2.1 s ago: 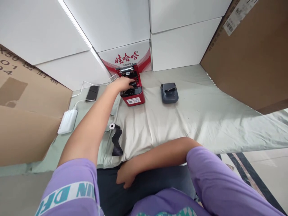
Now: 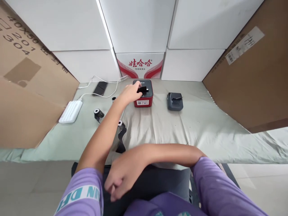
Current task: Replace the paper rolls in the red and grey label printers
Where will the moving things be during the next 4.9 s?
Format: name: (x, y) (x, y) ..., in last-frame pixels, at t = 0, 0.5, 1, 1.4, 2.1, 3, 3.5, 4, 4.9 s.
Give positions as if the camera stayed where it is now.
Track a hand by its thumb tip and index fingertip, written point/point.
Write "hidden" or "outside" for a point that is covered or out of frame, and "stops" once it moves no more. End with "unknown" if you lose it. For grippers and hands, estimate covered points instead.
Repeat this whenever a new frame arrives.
paper roll with wavy black tail: (121, 125) (121, 125) (118, 128) (135, 114) (163, 98) (166, 112) (169, 112) (175, 108) (177, 107)
left hand: (139, 94)/(141, 87) (126, 104)/(128, 99) (125, 105)/(128, 100) (127, 102)/(130, 101) (156, 77)/(158, 80) (165, 99)/(170, 96) (164, 107)/(167, 100) stops
right hand: (114, 200)/(121, 193) (137, 113)/(135, 113) (121, 135)/(118, 125) (133, 119)/(132, 113) (168, 92)/(159, 95) (166, 116)/(163, 110) (169, 115)/(167, 110) (176, 112)/(173, 108) (178, 111)/(175, 106)

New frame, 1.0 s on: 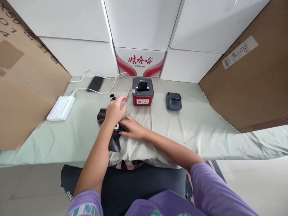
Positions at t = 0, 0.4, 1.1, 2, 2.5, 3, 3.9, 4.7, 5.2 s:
paper roll with wavy black tail: (117, 127) (136, 112) (165, 97) (167, 112) (170, 111) (176, 108) (178, 107) (168, 113) (167, 113)
thick white paper roll with black tail: hidden hidden hidden hidden hidden hidden hidden (175, 97) (164, 96)
left hand: (125, 103)/(128, 98) (128, 100)/(131, 99) (160, 76)/(161, 79) (165, 99)/(170, 96) (163, 107)/(167, 100) (162, 105)/(166, 100) (163, 105)/(167, 99) (172, 92)/(173, 91) unknown
right hand: (120, 134)/(116, 124) (133, 117)/(133, 112) (171, 92)/(160, 94) (167, 115)/(164, 109) (169, 115)/(168, 110) (177, 111)/(173, 107) (178, 111)/(175, 106) (170, 115)/(164, 112) (169, 114)/(166, 111)

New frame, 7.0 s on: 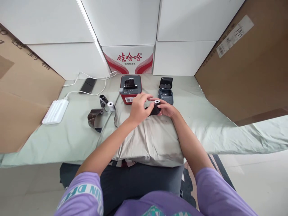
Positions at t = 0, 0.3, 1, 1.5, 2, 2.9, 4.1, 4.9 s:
paper roll with wavy black tail: (157, 106) (161, 102) (165, 98) (168, 97) (168, 89) (166, 88) (166, 83) (163, 87)
left hand: (151, 103)/(153, 99) (154, 109)/(154, 106) (152, 110)/(155, 109) (154, 110)/(155, 109) (154, 111)/(157, 111) (153, 111)/(155, 110) (153, 111)/(155, 112) (155, 109)/(156, 109)
right hand: (158, 107)/(152, 101) (162, 99)/(156, 99) (164, 98)/(165, 91) (173, 91)/(166, 92) (168, 93)/(170, 86) (168, 93)/(164, 84) (164, 83)/(164, 79) (162, 89)/(161, 83)

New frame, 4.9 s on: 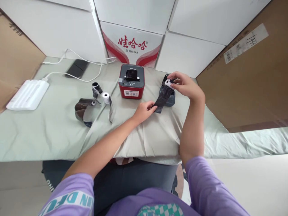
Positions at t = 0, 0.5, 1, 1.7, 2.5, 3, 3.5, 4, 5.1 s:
grey label printer: (168, 95) (168, 95) (168, 95) (165, 94) (166, 96) (169, 96) (168, 96) (166, 96) (157, 92)
left hand: (157, 107)/(156, 107) (156, 114)/(160, 110) (156, 114)/(160, 110) (156, 114)/(160, 110) (157, 114)/(160, 111) (156, 114)/(159, 111) (157, 114)/(159, 113) (156, 113)/(159, 113) (157, 108)/(159, 108)
right hand: (167, 86)/(167, 80) (167, 89)/(164, 85) (167, 92)/(163, 87) (170, 84)/(169, 81) (166, 93)/(170, 86) (166, 93)/(168, 87) (171, 93)/(169, 86) (173, 93)/(172, 89) (151, 99)/(170, 85)

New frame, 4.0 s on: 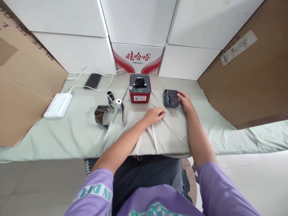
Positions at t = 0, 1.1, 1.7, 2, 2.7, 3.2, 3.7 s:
grey label printer: (171, 98) (164, 96) (164, 97) (165, 98) (169, 97) stops
left hand: (163, 114)/(165, 114) (163, 110)/(165, 110) (131, 87)/(128, 90) stops
right hand: (177, 96)/(175, 92) (157, 102)/(173, 89) (166, 99)/(179, 86) (165, 99)/(173, 87) (152, 87)/(150, 87) (143, 85)/(139, 86) (141, 86)/(138, 85)

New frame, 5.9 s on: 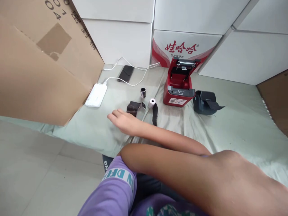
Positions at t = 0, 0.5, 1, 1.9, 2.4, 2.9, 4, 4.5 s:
red label printer: (180, 88) (180, 88) (180, 88) (180, 88) (180, 88) (186, 96) (177, 90) (177, 90)
paper roll with curled dark tail: (134, 107) (134, 106) (136, 90) (177, 84) (180, 86) hidden hidden hidden
right hand: (117, 119)/(110, 119) (140, 105)/(136, 103) (137, 91)/(136, 86) (178, 84)/(176, 80) (187, 65)/(184, 70) (195, 65)/(189, 64) (185, 82)/(186, 78) (184, 84)/(184, 78)

